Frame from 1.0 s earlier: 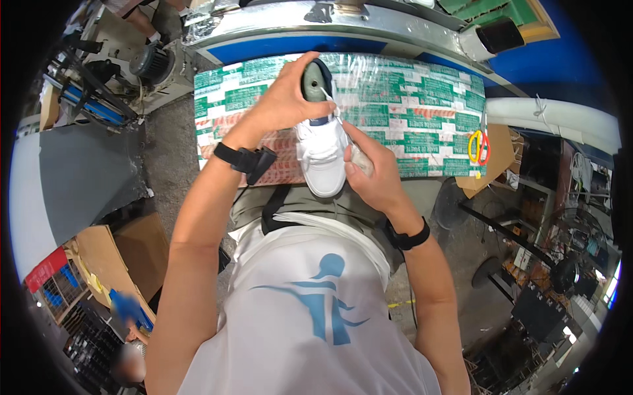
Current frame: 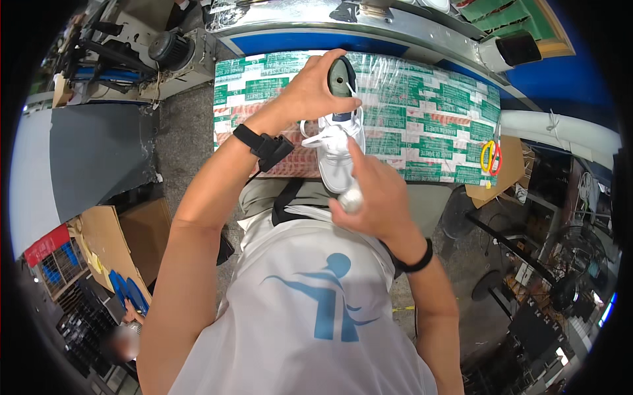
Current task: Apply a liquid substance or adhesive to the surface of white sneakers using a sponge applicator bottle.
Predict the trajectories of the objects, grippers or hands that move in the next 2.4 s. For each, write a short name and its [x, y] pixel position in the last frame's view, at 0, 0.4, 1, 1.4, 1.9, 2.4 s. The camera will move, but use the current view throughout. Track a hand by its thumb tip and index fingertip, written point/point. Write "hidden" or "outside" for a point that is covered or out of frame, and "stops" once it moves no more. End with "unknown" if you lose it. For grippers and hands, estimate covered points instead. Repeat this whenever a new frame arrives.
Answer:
white sneaker with green shoe last inside: [339, 128] [344, 128] [344, 129] [341, 135] [337, 126] [291, 109]
small sponge applicator bottle: [351, 198] [321, 184] [332, 195] [360, 205] [364, 198] [353, 147]
left hand: [357, 104]/[342, 52] [359, 108]/[344, 57] [359, 106]/[347, 56] [357, 110]/[348, 58] [342, 101]/[336, 50] [288, 102]/[274, 89]
right hand: [336, 200]/[351, 138] [304, 184]/[331, 131] [319, 196]/[337, 140] [342, 210]/[356, 151] [339, 205]/[356, 150] [340, 155]/[349, 128]

